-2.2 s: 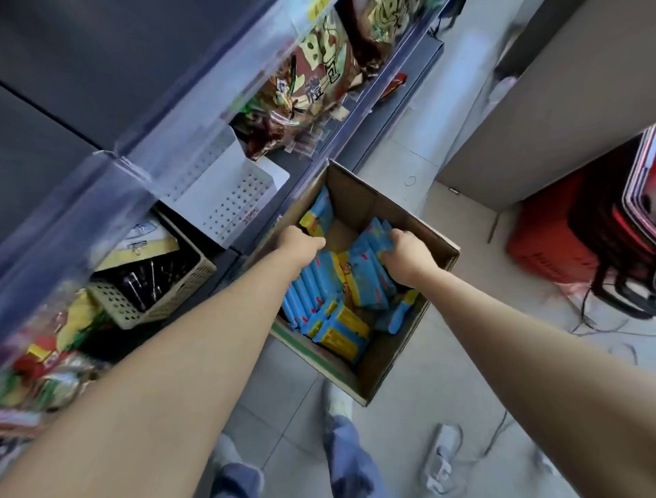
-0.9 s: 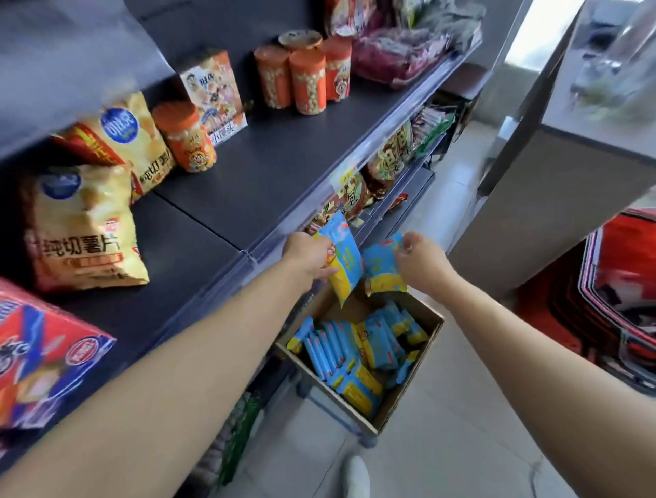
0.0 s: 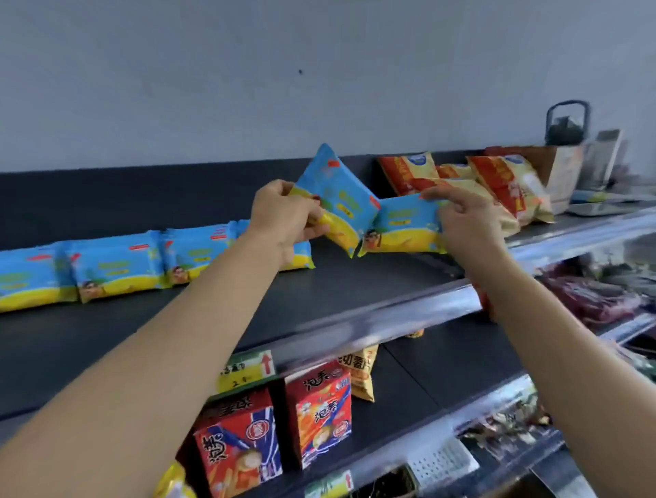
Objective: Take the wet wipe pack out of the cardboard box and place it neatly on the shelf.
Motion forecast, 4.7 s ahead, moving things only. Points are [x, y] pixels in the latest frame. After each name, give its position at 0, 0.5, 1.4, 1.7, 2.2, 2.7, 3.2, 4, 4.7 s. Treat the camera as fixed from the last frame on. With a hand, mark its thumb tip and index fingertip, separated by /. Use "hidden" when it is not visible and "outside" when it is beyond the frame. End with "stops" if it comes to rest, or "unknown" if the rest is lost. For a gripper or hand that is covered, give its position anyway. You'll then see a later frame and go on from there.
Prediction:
blue and yellow wet wipe pack: [336, 200] [37, 227] [22, 285] [31, 285] [25, 287] [18, 286] stops
blue and yellow wet wipe pack: [406, 225] [165, 247] [111, 274] [114, 273] [108, 272] stops
left hand: [320, 215]/[311, 196] [10, 226]/outside outside outside outside [122, 249]/[133, 244] [505, 355]/[507, 352] outside outside
right hand: [446, 213]/[419, 193] [174, 235]/[170, 217] [137, 270]/[136, 248] [138, 263]/[140, 241] [136, 261]/[137, 231] [186, 250]/[182, 237] [523, 337]/[516, 324] outside outside

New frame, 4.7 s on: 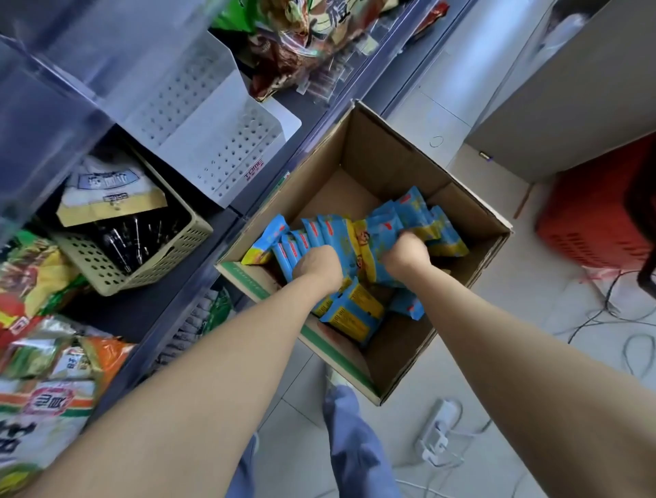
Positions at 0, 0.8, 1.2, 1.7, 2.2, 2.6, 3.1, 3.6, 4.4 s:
blue and yellow wet wipe pack: [330, 269] [275, 211] hidden hidden hidden hidden hidden hidden hidden
blue and yellow wet wipe pack: [379, 249] [419, 175] hidden hidden hidden hidden hidden hidden hidden
left hand: [332, 276]/[332, 281] [307, 209]/[281, 216] unknown
right hand: [384, 251]/[397, 238] [462, 189]/[437, 189] unknown

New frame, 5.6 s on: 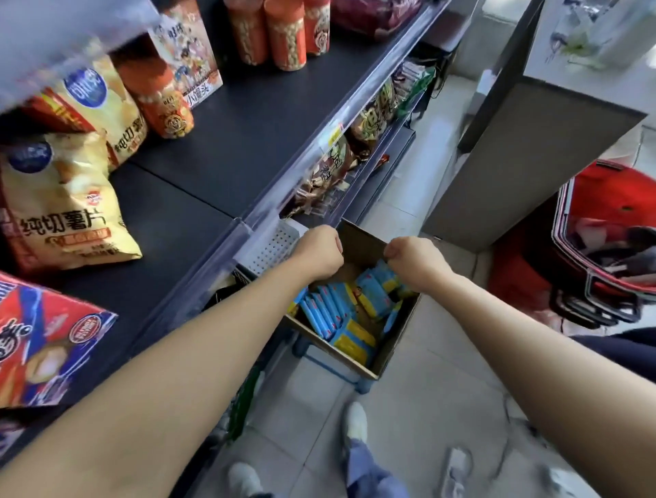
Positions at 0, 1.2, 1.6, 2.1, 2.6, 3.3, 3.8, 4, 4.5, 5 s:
blue and yellow wet wipe pack: [355, 342] [356, 340] [353, 314] [330, 256] [288, 137] hidden hidden hidden hidden hidden
blue and yellow wet wipe pack: [392, 318] [384, 325] [383, 309] [381, 254] [379, 158] hidden hidden hidden hidden hidden
left hand: [336, 253]/[340, 252] [345, 323]/[348, 318] [351, 310]/[351, 312] [333, 260]/[320, 258] [276, 129]/[244, 83] unknown
right hand: [401, 257]/[385, 252] [390, 315]/[382, 310] [391, 294]/[383, 289] [406, 240]/[396, 231] [393, 109]/[439, 113] unknown

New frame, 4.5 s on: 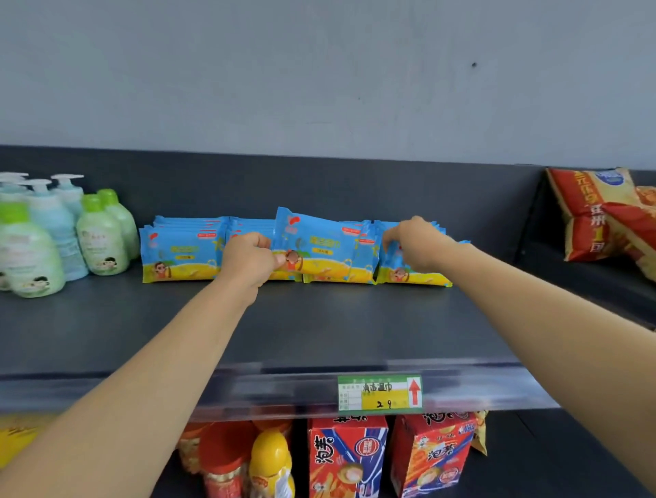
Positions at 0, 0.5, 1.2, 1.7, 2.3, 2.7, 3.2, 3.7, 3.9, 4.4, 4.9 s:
blue and yellow wet wipe pack: [316, 245] [317, 253] [258, 255] [263, 257] stops
left hand: [283, 253]/[274, 244] [286, 261]/[279, 257] [225, 269]/[217, 268] [234, 269]/[216, 270] [440, 283]/[432, 278] outside outside outside outside outside outside
right hand: [411, 246]/[382, 245] [406, 256]/[386, 224] [352, 239]/[333, 231] [348, 249]/[333, 246] [447, 278]/[432, 269] outside outside outside outside outside outside

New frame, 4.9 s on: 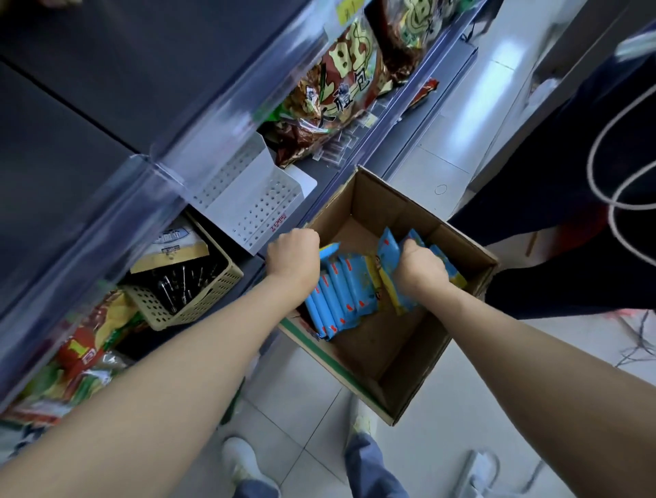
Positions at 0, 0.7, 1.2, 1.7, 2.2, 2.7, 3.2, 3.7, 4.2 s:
blue and yellow wet wipe pack: [320, 254] [204, 180] hidden hidden hidden hidden hidden hidden hidden
blue and yellow wet wipe pack: [396, 271] [489, 149] hidden hidden hidden hidden hidden hidden hidden
left hand: [295, 254]/[304, 250] [115, 58]/outside unknown
right hand: [404, 267]/[409, 250] [507, 75]/[515, 61] unknown

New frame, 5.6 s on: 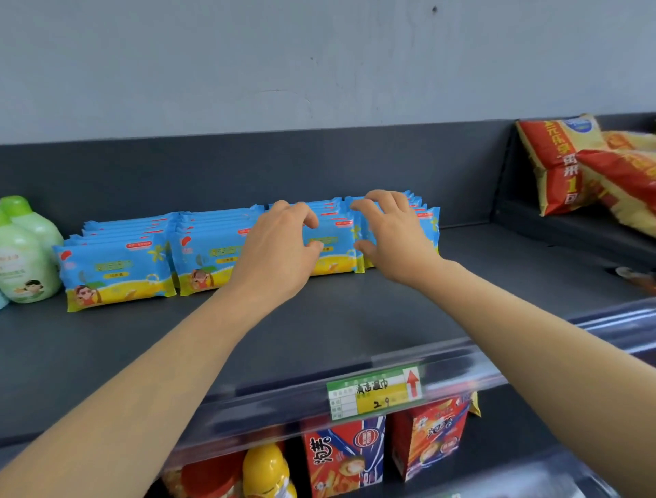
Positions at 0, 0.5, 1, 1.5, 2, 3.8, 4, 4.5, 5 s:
blue and yellow wet wipe pack: hidden hidden hidden hidden outside outside outside outside [566, 253]
left hand: [318, 234]/[315, 218] [518, 268]/[515, 247] outside outside outside outside outside outside [549, 236]/[557, 229]
right hand: [358, 240]/[352, 201] [512, 259]/[508, 228] outside outside outside outside outside outside outside

